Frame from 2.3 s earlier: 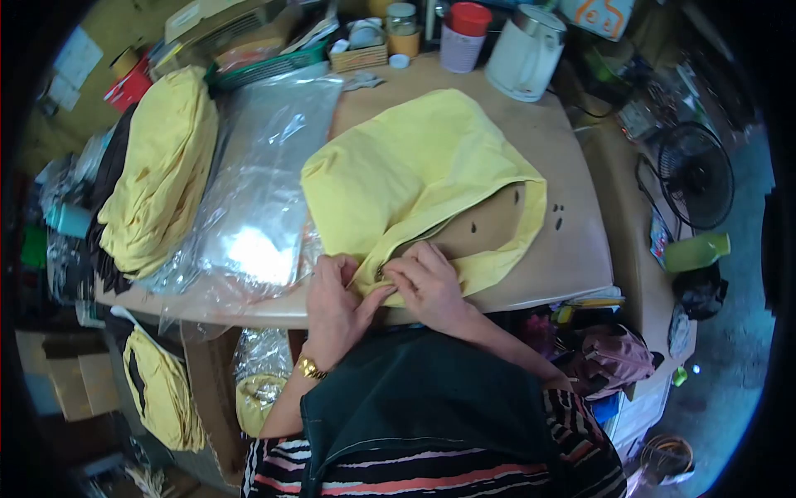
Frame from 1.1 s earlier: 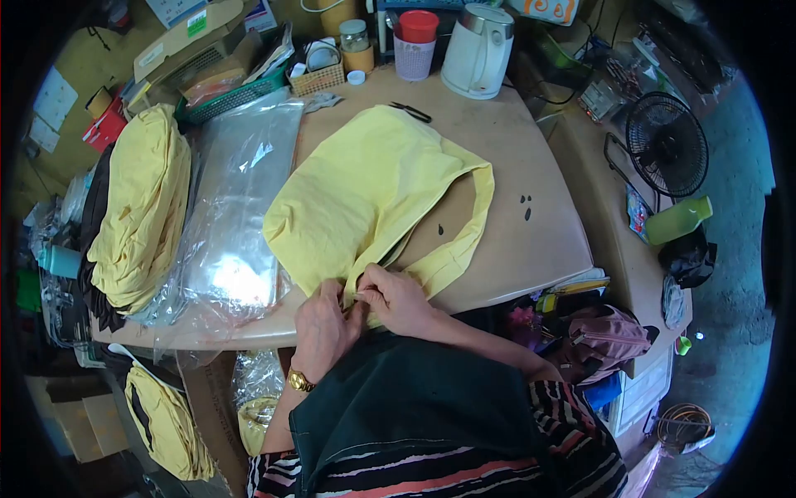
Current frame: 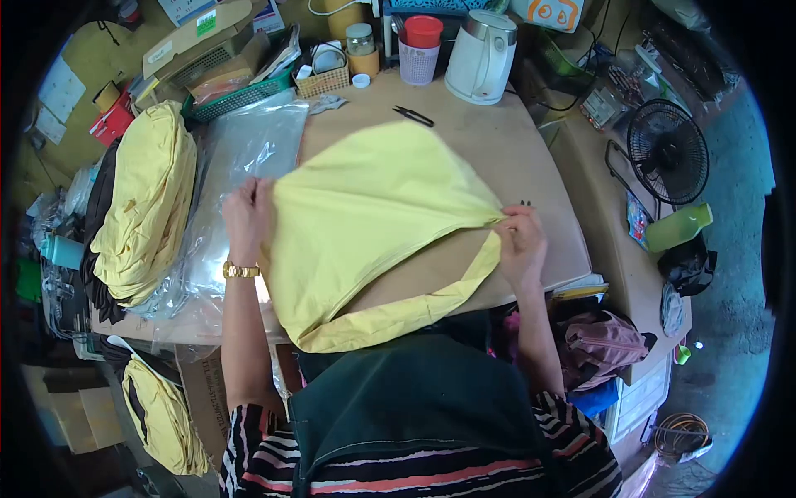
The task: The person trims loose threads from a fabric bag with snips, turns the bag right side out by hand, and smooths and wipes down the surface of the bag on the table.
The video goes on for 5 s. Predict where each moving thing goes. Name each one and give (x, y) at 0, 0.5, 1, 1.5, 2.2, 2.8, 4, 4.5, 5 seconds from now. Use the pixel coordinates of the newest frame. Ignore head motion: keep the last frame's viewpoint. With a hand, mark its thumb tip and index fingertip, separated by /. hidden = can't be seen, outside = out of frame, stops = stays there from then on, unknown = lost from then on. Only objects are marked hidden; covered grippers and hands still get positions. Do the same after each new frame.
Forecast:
yellow fabric shoulder bag: (373, 224) (355, 187) (348, 198) (351, 203) (363, 228) (358, 225) (358, 228) (361, 227) (368, 225)
black thread snips: (414, 116) (414, 116) (414, 116) (414, 116) (414, 116) (414, 116) (414, 116) (406, 111) (429, 132)
left hand: (271, 193)/(262, 190) (366, 273)/(331, 217) (340, 279)/(339, 263) (330, 336)/(322, 324) (335, 301)/(327, 289) (385, 280)/(378, 259) (395, 260)/(390, 263) (406, 265)/(409, 259) (405, 250)/(405, 256)
right hand: (492, 231)/(498, 224) (410, 242)/(402, 194) (426, 274)/(429, 264) (466, 231)/(470, 211) (436, 260)/(429, 241) (427, 260)/(425, 247) (414, 256)/(408, 253) (410, 112)/(416, 99) (430, 122)/(412, 122)

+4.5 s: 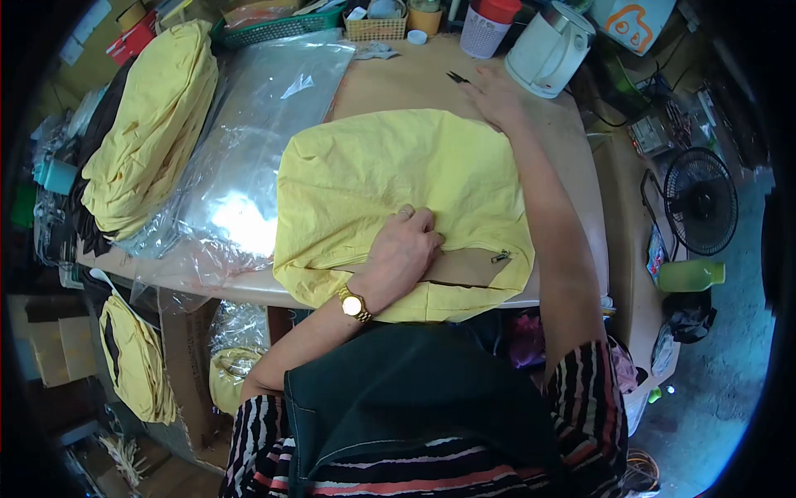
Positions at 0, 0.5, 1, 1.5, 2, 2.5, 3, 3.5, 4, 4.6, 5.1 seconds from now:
yellow fabric shoulder bag: (400, 193) (406, 192) (405, 189) (402, 187) (399, 189) (400, 189) (404, 187) (403, 199) (400, 201) (415, 166) (466, 183)
black thread snips: (463, 80) (498, 107) (475, 232) (461, 213) (466, 220) (459, 247) (450, 243) (533, 144) (468, 77) stops
left hand: (440, 246)/(443, 241) (440, 229)/(436, 235) (437, 224)/(430, 237) (433, 228)/(429, 230) (437, 238)/(434, 231) (433, 230)/(426, 230) (432, 232)/(425, 230) (342, 213)/(328, 199) (273, 158)/(272, 155) (281, 169)/(281, 180) (351, 156)/(386, 156)
right hand: (469, 81)/(478, 70) (505, 98)/(483, 92) (464, 232)/(474, 227) (454, 219)/(465, 213) (458, 226)/(469, 221) (460, 254)/(468, 240) (454, 252)/(467, 252) (527, 156)/(534, 151) (477, 138)/(478, 137) (379, 290)/(387, 249) (433, 322)/(445, 287)

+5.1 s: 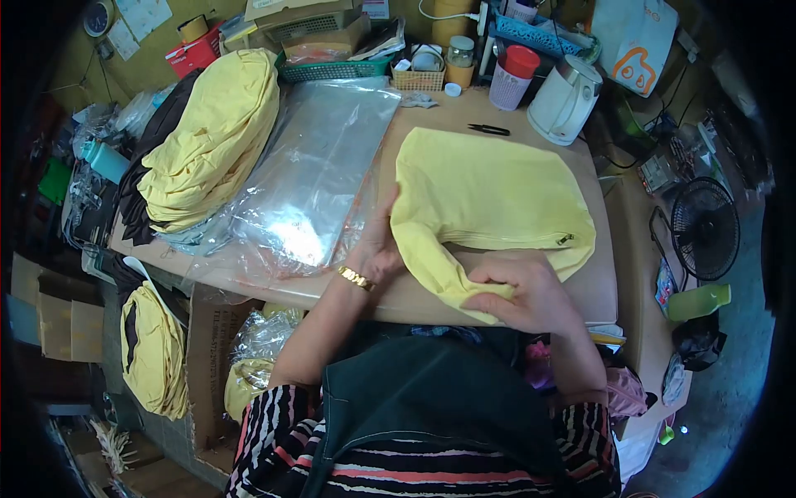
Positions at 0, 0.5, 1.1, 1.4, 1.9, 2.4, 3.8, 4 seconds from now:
yellow fabric shoulder bag: (491, 205) (456, 173) (460, 163) (451, 162) (433, 166) (431, 168) (444, 172) (455, 165)
left hand: (403, 185)/(429, 189) (383, 195)/(418, 188) (439, 231)/(461, 235) (432, 223)/(446, 219) (337, 175)/(364, 159) (440, 235)/(447, 235) (372, 238)/(400, 239) (378, 293)/(380, 311)
right hand: (465, 306)/(475, 282) (498, 271)/(510, 255) (460, 206)/(469, 209) (452, 208)/(465, 192) (490, 231)/(500, 235) (459, 230)/(461, 233) (493, 265)/(497, 256) (518, 242)/(522, 226)

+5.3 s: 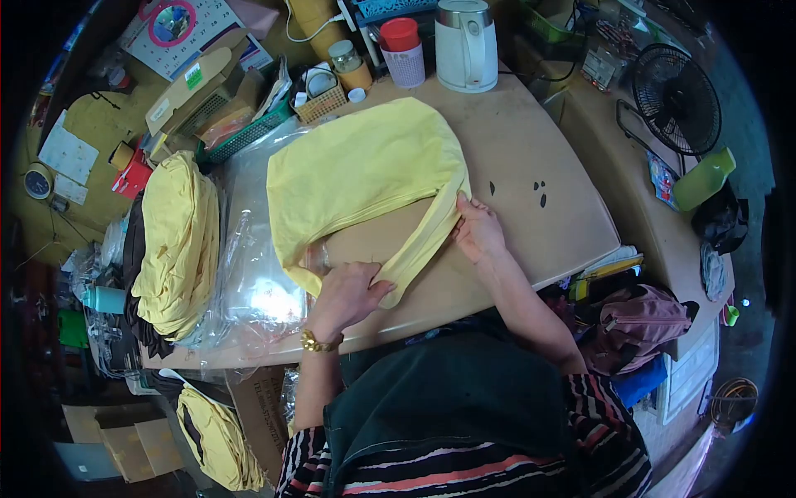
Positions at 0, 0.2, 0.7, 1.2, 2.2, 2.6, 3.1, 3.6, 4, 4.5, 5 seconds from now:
yellow fabric shoulder bag: (367, 181) (354, 180) (382, 194) (380, 185) (404, 246) (412, 247) (405, 250) (392, 201) (399, 206) (387, 205) (394, 203)
left hand: (391, 285)/(375, 279) (394, 281)/(374, 275) (396, 290)/(382, 291) (347, 237)/(337, 241) (302, 245)/(284, 225) (312, 212)/(316, 217) (298, 216)/(295, 214) (309, 283)/(309, 278) (314, 259)/(311, 253) (321, 250)/(320, 236) (304, 229)/(310, 222)
right hand: (458, 193)/(451, 193) (442, 200)/(431, 199) (449, 264)/(453, 252) (421, 306)/(417, 281) (486, 163)/(489, 154) (480, 167)/(483, 164) (478, 162)/(474, 156) (526, 226)/(520, 219) (519, 205)/(517, 193) (512, 202)/(502, 192) (515, 165)/(508, 167)

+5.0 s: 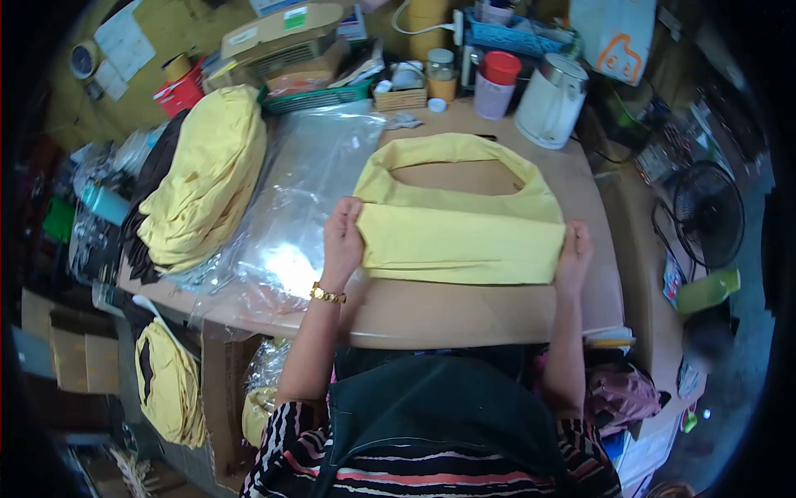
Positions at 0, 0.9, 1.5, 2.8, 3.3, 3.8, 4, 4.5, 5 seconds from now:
yellow fabric shoulder bag: (458, 222) (488, 239) (481, 252) (474, 247) (472, 246) (472, 247) (467, 248) (453, 245) (476, 247)
left hand: (360, 213)/(369, 209) (422, 278)/(425, 276) (409, 256)/(395, 246) (405, 263)/(393, 259) (406, 283)/(396, 303) (400, 279)/(392, 280) (398, 281)/(392, 291) (383, 249)/(386, 242) (369, 248)/(369, 253)
right hand: (568, 227)/(561, 226) (425, 217)/(433, 217) (418, 225)/(425, 231) (410, 234)/(422, 230) (419, 190)/(429, 198) (419, 216)/(422, 212) (416, 209)/(419, 210) (462, 220)/(458, 201) (563, 249)/(561, 250)

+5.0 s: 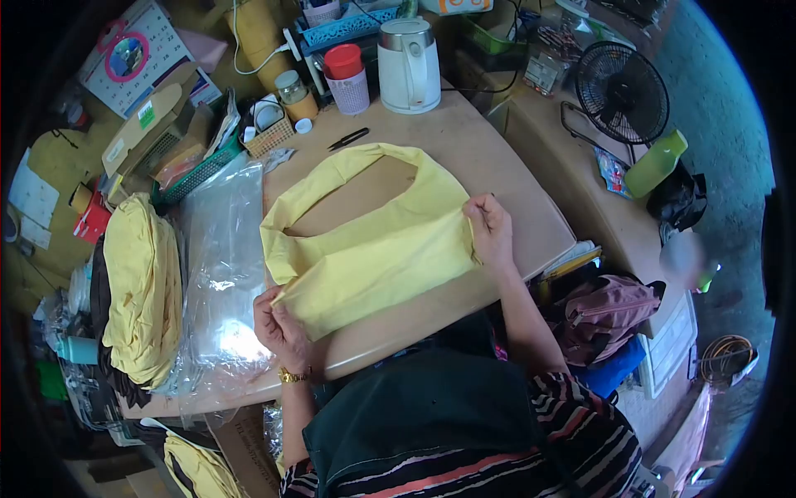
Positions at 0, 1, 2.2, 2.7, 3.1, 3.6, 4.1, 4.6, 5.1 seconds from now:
yellow fabric shoulder bag: (371, 249) (358, 240) (356, 255) (352, 256) (346, 232) (358, 226) (361, 218) (366, 213) (384, 255)
left hand: (276, 298)/(281, 301) (441, 190)/(425, 196) (341, 297)/(323, 284) (252, 290)/(257, 303) (290, 325)/(295, 339) (287, 298)/(293, 295) (286, 283)/(255, 273) (295, 277)/(263, 267) (292, 323)/(252, 293)
right hand: (466, 206)/(465, 207) (462, 225)/(465, 223) (437, 208)/(445, 208) (431, 205)/(440, 210) (443, 188)/(447, 191) (452, 234)/(468, 219) (461, 227)/(489, 183) (455, 225)/(474, 192) (476, 246)/(487, 199)

